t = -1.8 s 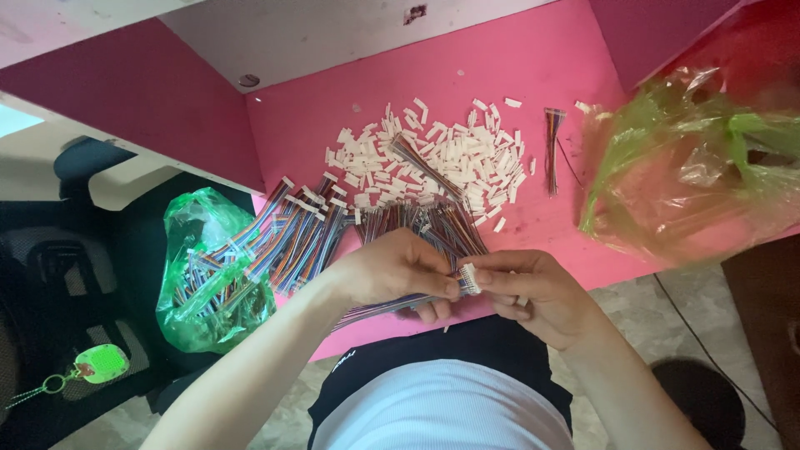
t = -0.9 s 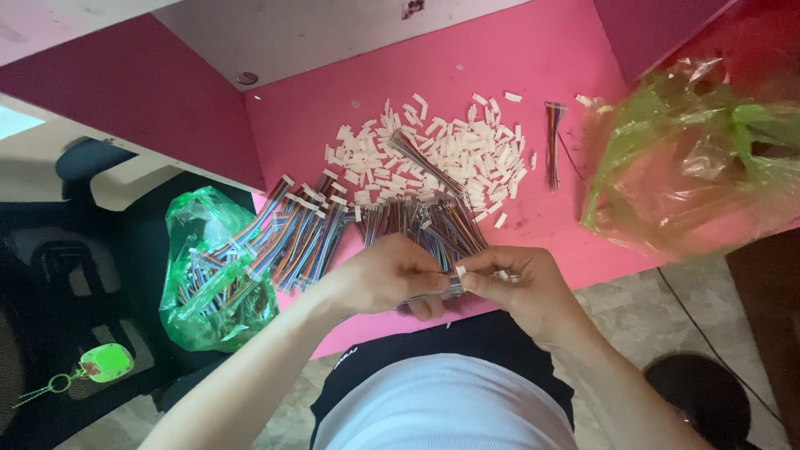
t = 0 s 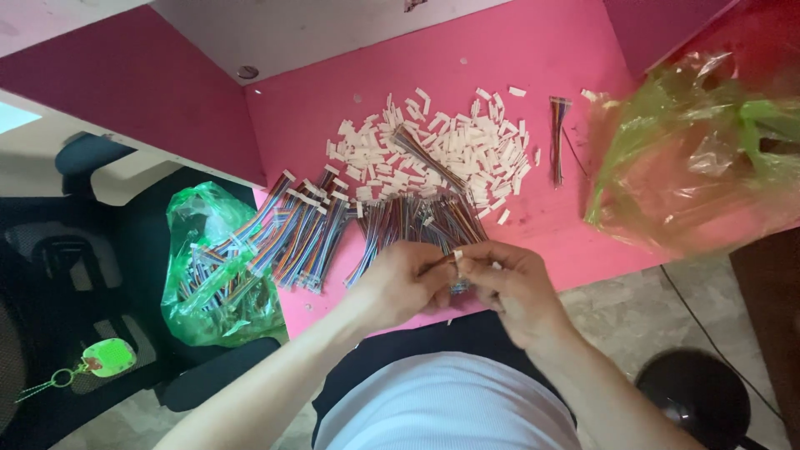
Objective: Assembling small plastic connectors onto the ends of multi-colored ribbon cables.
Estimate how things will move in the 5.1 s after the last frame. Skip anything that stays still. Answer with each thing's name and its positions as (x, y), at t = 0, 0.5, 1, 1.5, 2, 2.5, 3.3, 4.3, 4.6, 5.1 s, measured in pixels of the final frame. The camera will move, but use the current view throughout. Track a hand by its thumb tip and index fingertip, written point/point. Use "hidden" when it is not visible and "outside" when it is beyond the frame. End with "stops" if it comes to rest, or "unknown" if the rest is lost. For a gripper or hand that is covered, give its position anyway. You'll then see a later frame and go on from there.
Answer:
multi-colored ribbon cable: (428, 267) (426, 266) (344, 227) hidden hidden hidden hidden hidden hidden hidden
multi-colored ribbon cable: hidden hidden hidden (470, 241) (450, 242) (457, 205) (427, 304) (409, 302) (414, 310) (406, 307)
small white plastic connector: (458, 257) (453, 258) (375, 209) hidden hidden hidden hidden hidden hidden hidden
small white plastic connector: hidden hidden hidden hidden hidden hidden hidden (460, 249) (471, 267) (472, 268)
left hand: (452, 271)/(441, 290) (441, 278)/(430, 285) (368, 229)/(378, 223) (403, 234)/(400, 221) (456, 240)/(470, 246) (462, 262)/(478, 259) (463, 266)/(473, 269) (449, 261)/(459, 269) (457, 277)/(470, 283) (453, 277)/(466, 282)
right hand: (467, 268)/(460, 258) (465, 265)/(456, 258) (494, 233)/(490, 246) (479, 276)/(493, 268) (480, 263)/(486, 280) (462, 274)/(463, 291) (478, 229)/(463, 251) (493, 246)/(473, 245) (479, 259)/(462, 256) (477, 269)/(457, 264)

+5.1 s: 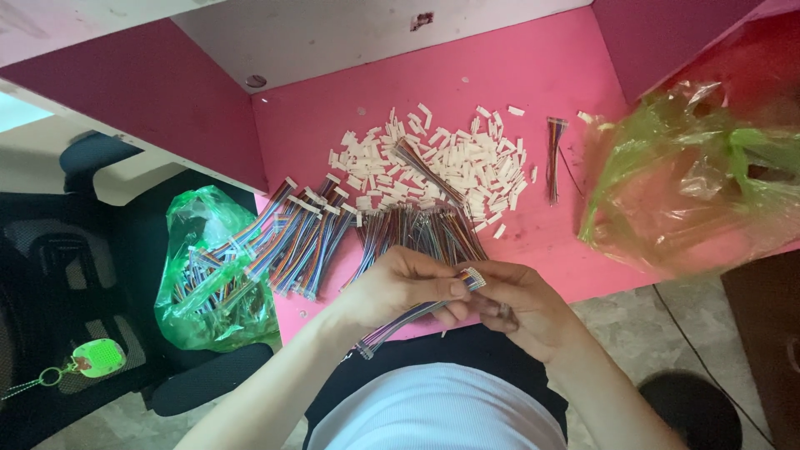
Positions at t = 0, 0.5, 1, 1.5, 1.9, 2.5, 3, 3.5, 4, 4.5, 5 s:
multi-colored ribbon cable: (410, 315) (397, 312) (397, 304) (396, 305) (404, 305) (435, 281) (433, 275) (313, 229) hidden hidden hidden
multi-colored ribbon cable: hidden hidden hidden hidden hidden hidden hidden (481, 248) (478, 245) (466, 218) (441, 226)
small white plastic connector: (475, 279) (477, 286) (477, 286) (474, 288) (464, 282) (459, 276) (458, 268) (337, 206) hidden hidden hidden
left hand: (458, 287)/(470, 292) (452, 302)/(454, 312) (456, 295)/(455, 305) (454, 296)/(452, 306) (456, 293)/(452, 305) (451, 288)/(445, 303) (450, 281)/(436, 286) (333, 214)/(327, 203) (453, 272)/(466, 264) (466, 270)/(468, 275) (434, 211)/(451, 209)
right hand: (480, 280)/(461, 274) (489, 286)/(473, 273) (492, 286)/(475, 274) (487, 290)/(471, 275) (471, 288)/(465, 277) (464, 282)/(458, 271) (465, 273)/(457, 263) (493, 282)/(507, 274) (520, 267)/(511, 283) (484, 279)/(480, 296) (458, 291)/(448, 305)

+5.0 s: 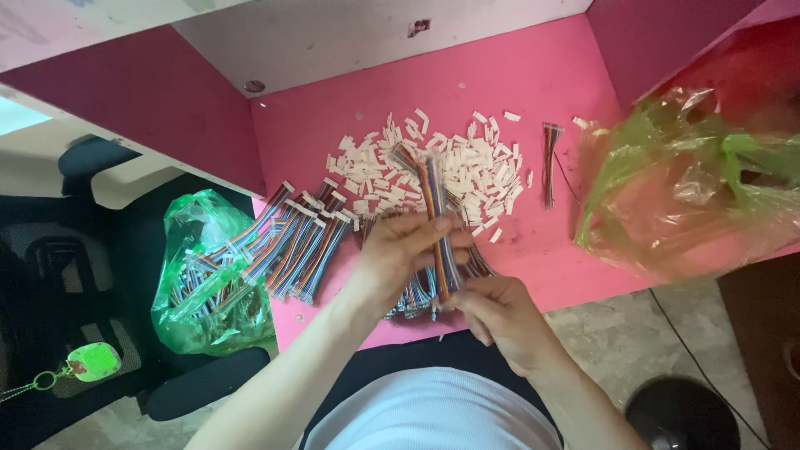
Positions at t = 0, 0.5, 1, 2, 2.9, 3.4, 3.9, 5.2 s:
multi-colored ribbon cable: (439, 231) (429, 299) (427, 309) (406, 323) (393, 311) (394, 307) (393, 306) (432, 285)
small white plastic connector: hidden hidden hidden (465, 268) (469, 291) (473, 288) (469, 284) (462, 279)
left hand: (432, 216)/(448, 215) (464, 257)/(472, 260) (467, 267)/(475, 269) (449, 294)/(460, 296) (450, 301)/(449, 312) (454, 298)/(450, 308) (454, 296)/(452, 305) (452, 293)/(445, 307)
right hand: (455, 296)/(446, 310) (494, 228)/(487, 257) (487, 240)/(485, 270) (485, 274)/(468, 264) (485, 292)/(468, 283) (489, 285)/(472, 280) (479, 285)/(471, 280) (468, 287)/(461, 277)

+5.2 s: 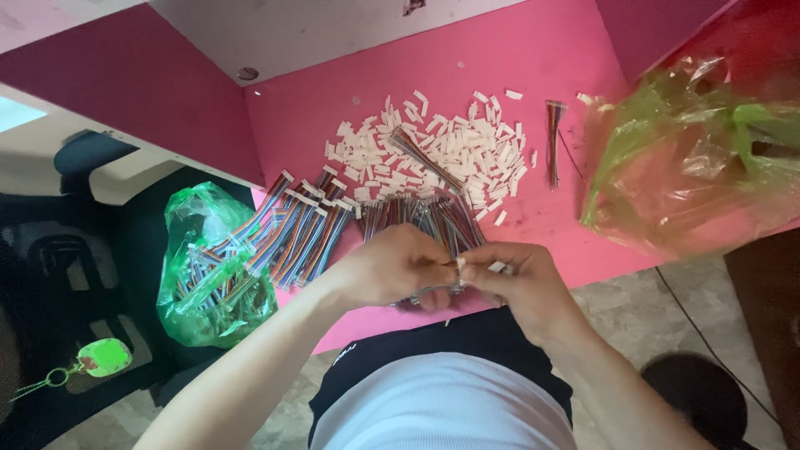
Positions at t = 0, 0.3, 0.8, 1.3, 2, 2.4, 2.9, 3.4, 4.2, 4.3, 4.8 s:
multi-colored ribbon cable: (431, 273) (429, 263) (306, 227) hidden hidden hidden hidden hidden hidden hidden hidden
multi-colored ribbon cable: hidden hidden hidden (484, 243) (466, 197) (437, 216) (430, 290) (427, 302) (427, 298) (425, 300) (418, 302)
small white plastic connector: (461, 265) (457, 256) (327, 193) hidden hidden hidden hidden hidden hidden hidden hidden
left hand: (451, 279)/(444, 294) (449, 271)/(438, 284) (330, 206)/(330, 199) (416, 229)/(415, 215) (467, 253)/(473, 255) (444, 225)/(459, 227) (463, 253)/(470, 258) (461, 260)/(472, 263) (461, 260)/(468, 265) (463, 261)/(469, 267) (458, 253)/(470, 262)
right hand: (468, 273)/(461, 264) (467, 264)/(460, 257) (496, 262)/(507, 261) (492, 280)/(503, 273) (477, 262)/(481, 278) (463, 280)/(458, 289) (492, 222)/(492, 259) (490, 228)/(491, 263) (491, 230)/(491, 271) (495, 227)/(495, 277) (500, 235)/(491, 274)

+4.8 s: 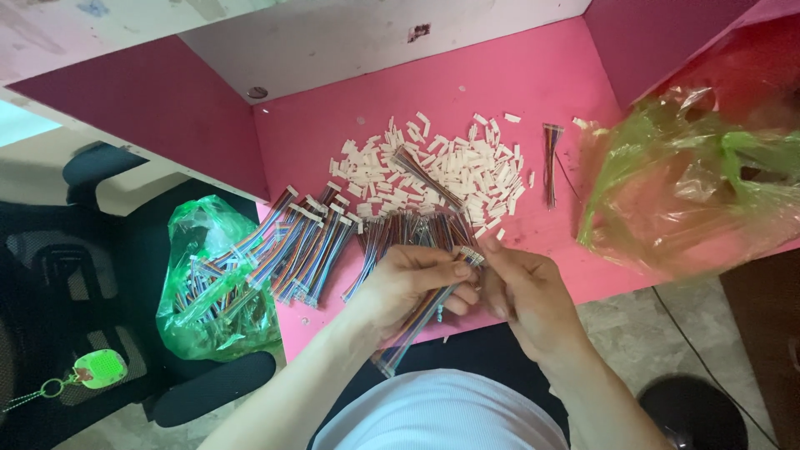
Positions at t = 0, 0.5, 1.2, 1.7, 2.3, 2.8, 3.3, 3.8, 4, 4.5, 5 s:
multi-colored ribbon cable: (421, 315) (413, 328) (396, 316) (394, 313) (394, 311) (393, 311) (393, 311) (397, 319) (426, 307) (432, 284) (290, 235)
small white plastic connector: hidden (474, 272) (474, 298) (472, 294) (470, 291) (470, 289) (471, 289) (466, 281) (464, 286) (464, 276) (306, 211)
left hand: (461, 267)/(472, 276) (459, 300)/(467, 306) (453, 304)/(452, 315) (454, 301)/(453, 312) (455, 302)/(452, 311) (456, 300)/(455, 308) (456, 301)/(453, 307) (459, 296)/(457, 306) (450, 298)/(448, 314) (457, 292)/(446, 308) (307, 219)/(298, 216)
right hand: (501, 250)/(492, 288) (496, 274)/(477, 263) (489, 292)/(471, 284) (489, 291)/(472, 283) (488, 288)/(472, 277) (484, 287)/(471, 274) (483, 291)/(473, 281) (472, 286)/(466, 279) (468, 292)/(464, 285) (473, 283)/(465, 275) (463, 289)/(477, 290)

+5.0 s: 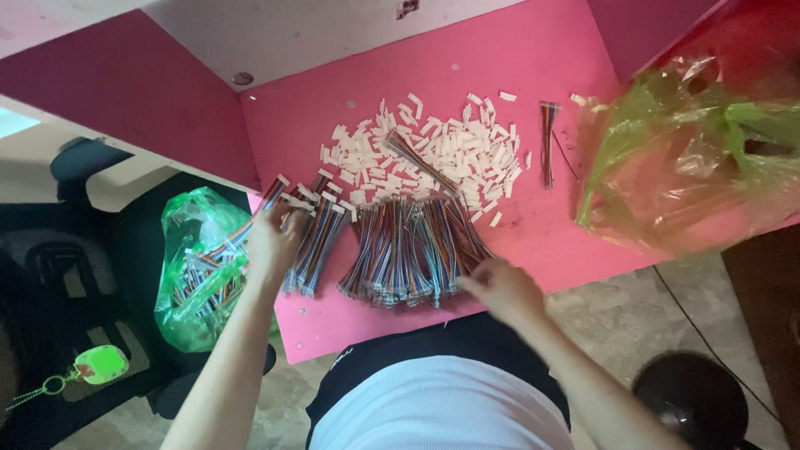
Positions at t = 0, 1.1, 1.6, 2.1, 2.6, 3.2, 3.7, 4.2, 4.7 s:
multi-colored ribbon cable: hidden (454, 226) (438, 218) (428, 235) (436, 306) (428, 304) (427, 301) (426, 314) (418, 298)
left hand: (299, 211)/(290, 208) (454, 254)/(453, 262) (455, 257)/(469, 258) (410, 189)/(433, 197) (464, 271)/(473, 276) (460, 269)/(469, 275) (459, 267)/(466, 271) (457, 272)/(467, 278) (458, 248)/(468, 260)
right hand: (459, 277)/(474, 278) (482, 269)/(455, 283) (460, 278)/(455, 291) (456, 296)/(453, 307) (486, 228)/(492, 268) (491, 228)/(491, 253) (493, 230)/(492, 272) (480, 236)/(465, 253) (483, 234)/(464, 241)

